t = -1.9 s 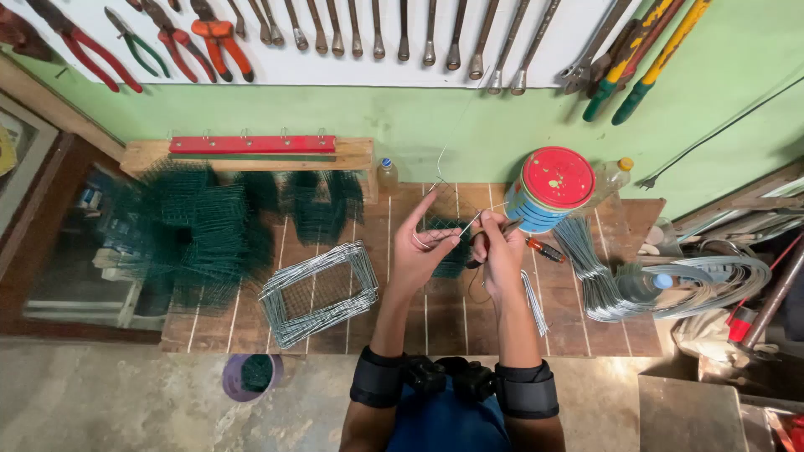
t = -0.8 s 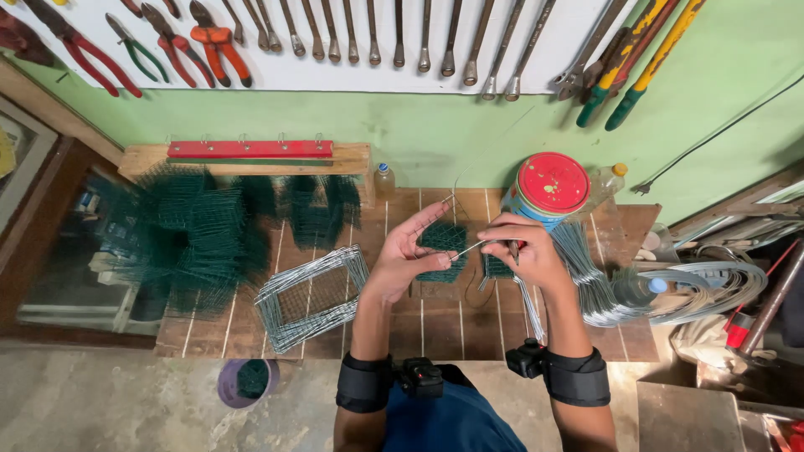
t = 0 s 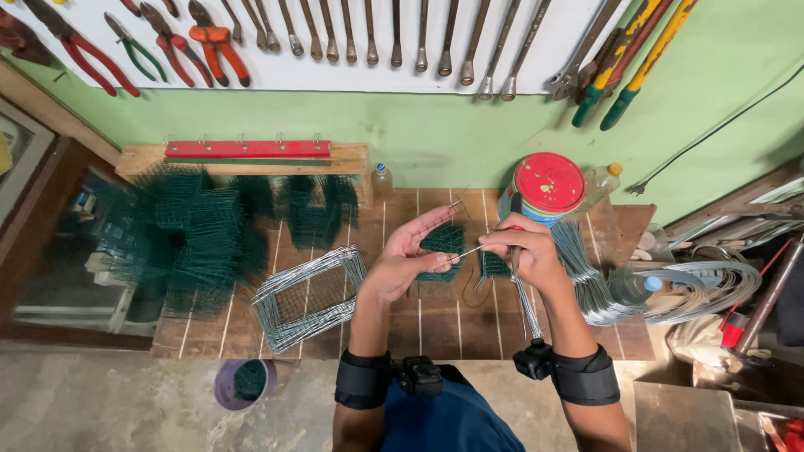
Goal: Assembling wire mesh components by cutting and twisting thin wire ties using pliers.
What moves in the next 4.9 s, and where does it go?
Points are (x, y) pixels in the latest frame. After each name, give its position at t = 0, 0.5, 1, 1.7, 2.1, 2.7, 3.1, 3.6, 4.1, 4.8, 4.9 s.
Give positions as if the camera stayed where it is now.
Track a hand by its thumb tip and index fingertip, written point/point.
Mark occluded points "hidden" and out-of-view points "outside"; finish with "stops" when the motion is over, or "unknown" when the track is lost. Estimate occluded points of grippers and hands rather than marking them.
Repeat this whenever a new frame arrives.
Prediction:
red-handled pliers: (515, 245) (526, 251) (504, 256) (486, 267) (483, 256) (483, 252) (483, 252) stops
small green wire mesh piece: (447, 232) (449, 235) (443, 229) (433, 222) (432, 220) (442, 221) (443, 222) (444, 222) (442, 223) (440, 232) (440, 234)
bent silver wire frame: (470, 251) (476, 256) (473, 247) (459, 234) (457, 232) (467, 238) (468, 238) (468, 238) (466, 240) (464, 248) (462, 249)
left hand: (442, 258)/(446, 211) (450, 268)/(453, 213) (451, 260)/(441, 206) (438, 249)/(424, 199) (434, 248)/(419, 199) (446, 253)/(435, 202) (445, 251)/(433, 203) (447, 253)/(437, 204) (443, 255)/(434, 206) (438, 262)/(434, 210) (433, 260)/(434, 214)
right hand: (487, 248)/(484, 237) (496, 247)/(496, 232) (486, 242)/(484, 242) (509, 237)/(478, 235) (479, 250)/(468, 250) (476, 244)/(477, 253) (477, 242)/(478, 250) (479, 242)/(477, 249) (477, 243)/(474, 242) (477, 250)/(477, 244) (475, 252)/(477, 246)

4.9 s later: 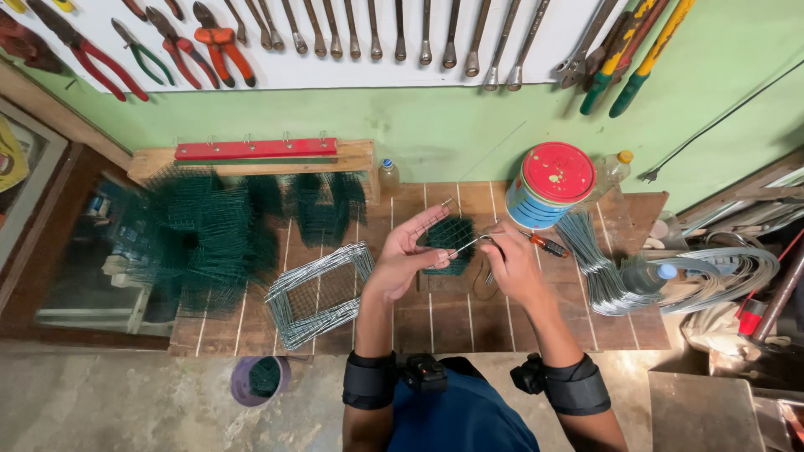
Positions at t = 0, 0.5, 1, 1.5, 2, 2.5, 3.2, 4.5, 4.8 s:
red-handled pliers: (495, 251) (494, 244) (477, 261) (475, 259) (490, 245) (496, 253) (498, 252) (486, 242) (483, 238)
small green wire mesh piece: (447, 229) (443, 223) (443, 234) (445, 235) (444, 227) (446, 229) (442, 239) stops
bent silver wire frame: (470, 244) (466, 240) (460, 231) (461, 232) (471, 235) (473, 248) (468, 261) (465, 271) (463, 267)
left hand: (442, 255)/(441, 209) (442, 255)/(428, 201) (443, 249)/(447, 216) (444, 247)/(448, 218) (449, 249)/(437, 205) (448, 259)/(433, 206) (442, 271)/(434, 212) (439, 282)/(437, 219) (436, 278)/(434, 218)
right hand: (483, 246)/(485, 240) (484, 238)/(485, 233) (481, 235)/(469, 255) (478, 233)/(470, 255) (483, 239)/(486, 243) (488, 249)/(493, 247) (482, 263)/(486, 245) (481, 268)/(480, 237) (477, 264)/(476, 233)

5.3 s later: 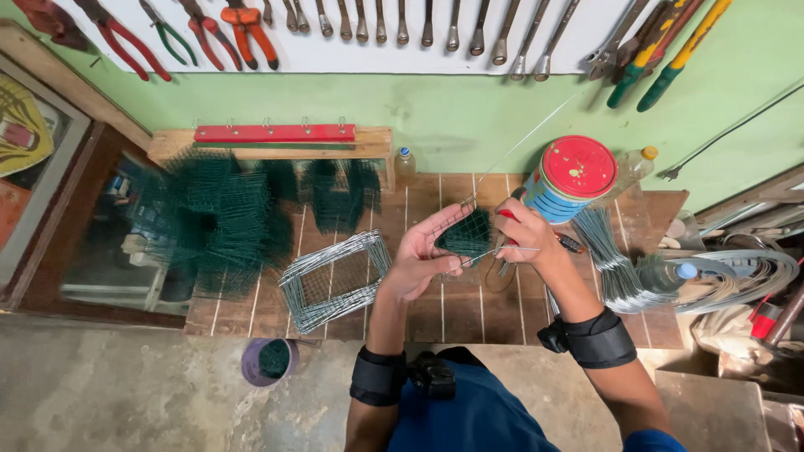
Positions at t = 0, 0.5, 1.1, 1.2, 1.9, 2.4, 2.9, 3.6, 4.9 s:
red-handled pliers: (507, 229) (511, 231) (516, 228) (520, 227) (541, 228) (558, 219) (580, 198) (609, 211) (630, 211)
small green wire mesh piece: (464, 232) (465, 238) (455, 209) (460, 209) (485, 211) (506, 226) (542, 220) (579, 188) (592, 196)
bent silver wire frame: (485, 254) (487, 257) (486, 220) (491, 221) (511, 224) (509, 256) (546, 253) (584, 218) (601, 230)
left hand: (458, 263)/(458, 206) (464, 263)/(477, 214) (465, 237)/(441, 189) (474, 237)/(449, 191) (495, 235)/(477, 198) (485, 207)/(471, 176) (516, 224)/(509, 196) (563, 211)/(549, 180) (557, 217)/(567, 196)
right hand: (494, 254)/(496, 221) (501, 259)/(506, 229) (498, 225)/(499, 213) (502, 219)/(505, 213) (525, 215)/(523, 218) (540, 210)/(539, 222) (564, 194)/(561, 204) (601, 195)/(592, 209) (616, 201)/(612, 216)

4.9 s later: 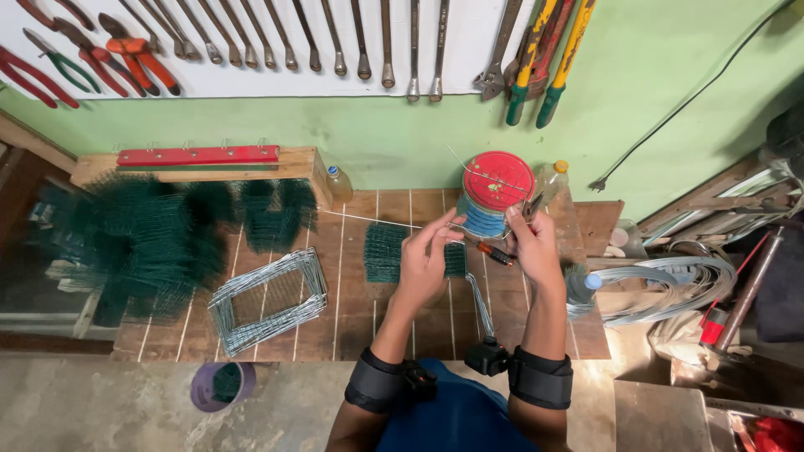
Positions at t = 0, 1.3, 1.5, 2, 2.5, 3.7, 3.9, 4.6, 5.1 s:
red-handled pliers: (524, 218) (516, 219) (517, 217) (515, 218) (510, 217) (502, 217) (504, 217) (508, 219) (501, 221)
small green wire mesh piece: (482, 207) (475, 210) (476, 209) (474, 209) (469, 210) (453, 220) (454, 220) (457, 220) (449, 219)
bent silver wire frame: (492, 239) (485, 239) (486, 240) (486, 237) (481, 238) (469, 246) (472, 247) (474, 251) (468, 246)
left hand: (445, 229)/(454, 208) (460, 241)/(445, 206) (456, 241)/(444, 208) (454, 241)/(445, 210) (459, 247)/(441, 209) (443, 242)/(437, 222) (446, 243)/(444, 227) (446, 244)/(445, 221) (434, 241)/(432, 218)
right hand: (510, 210)/(509, 224) (501, 209)/(503, 226) (501, 209)/(501, 225) (499, 209)/(501, 227) (493, 210)/(494, 224) (489, 206)/(484, 207) (491, 204)/(486, 206) (491, 206)/(489, 210) (483, 212)/(478, 207)

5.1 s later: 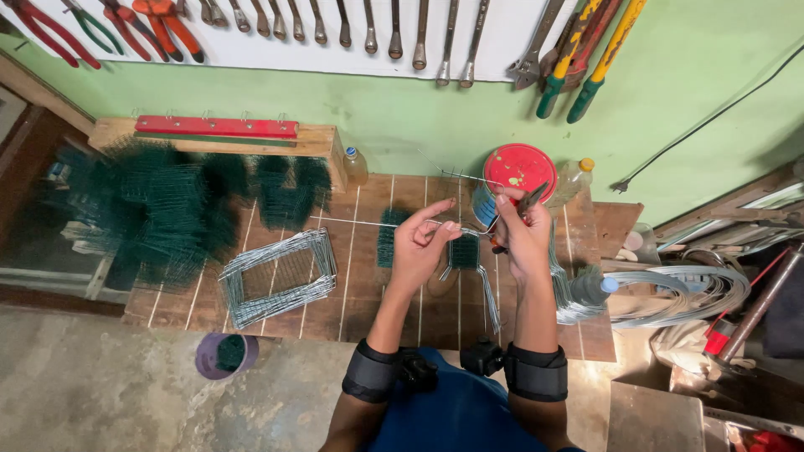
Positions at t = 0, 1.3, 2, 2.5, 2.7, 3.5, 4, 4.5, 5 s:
red-handled pliers: (520, 210) (519, 215) (509, 214) (510, 212) (510, 211) (487, 216) (489, 208) (480, 201) (464, 226)
small green wire mesh piece: (467, 203) (470, 204) (467, 205) (462, 205) (460, 204) (438, 200) (441, 200) (434, 195) (416, 188)
bent silver wire frame: (484, 232) (482, 237) (477, 236) (475, 238) (474, 237) (452, 237) (450, 233) (445, 229) (432, 216)
left hand: (450, 224)/(450, 201) (454, 226)/(427, 211) (452, 227)/(443, 205) (455, 230)/(448, 206) (451, 229)/(443, 204) (432, 233)/(431, 234) (427, 226)/(426, 219) (422, 223)/(419, 198) (410, 213)/(412, 202)
right hand: (502, 199)/(497, 193) (509, 193)/(500, 187) (497, 195)/(488, 190) (494, 196)/(486, 189) (497, 195)/(491, 182) (475, 201)/(472, 190) (471, 189)/(469, 189) (465, 183)/(462, 186) (441, 209)/(442, 204)

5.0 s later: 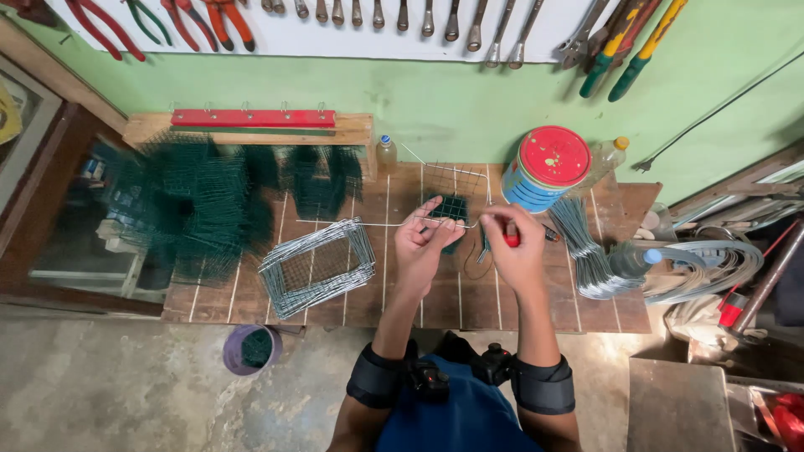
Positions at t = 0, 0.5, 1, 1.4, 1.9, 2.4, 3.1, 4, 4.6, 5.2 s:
red-handled pliers: (511, 236) (494, 237) (500, 228) (505, 237) (485, 231) (493, 225) (483, 220) (455, 221) stops
small green wire mesh piece: (454, 196) (451, 194) (456, 191) (455, 186) (445, 185) (443, 177) (443, 180) (422, 184) stops
bent silver wire frame: (474, 226) (471, 224) (478, 220) (480, 219) (470, 210) (471, 206) (469, 204) (452, 200) stops
left hand: (450, 223)/(449, 211) (451, 223)/(437, 198) (458, 221)/(452, 202) (454, 217)/(450, 215) (448, 215)/(438, 196) (450, 210)/(445, 196) (453, 211)/(442, 192) (434, 211)/(421, 193) (434, 213)/(435, 209) (432, 216)/(436, 215)
right hand: (486, 219)/(487, 213) (482, 242)/(470, 222) (488, 232)/(476, 221) (478, 223)/(485, 222) (469, 218)/(471, 221) (472, 214)/(473, 206) (471, 210)/(470, 214) (452, 218)/(447, 219) stops

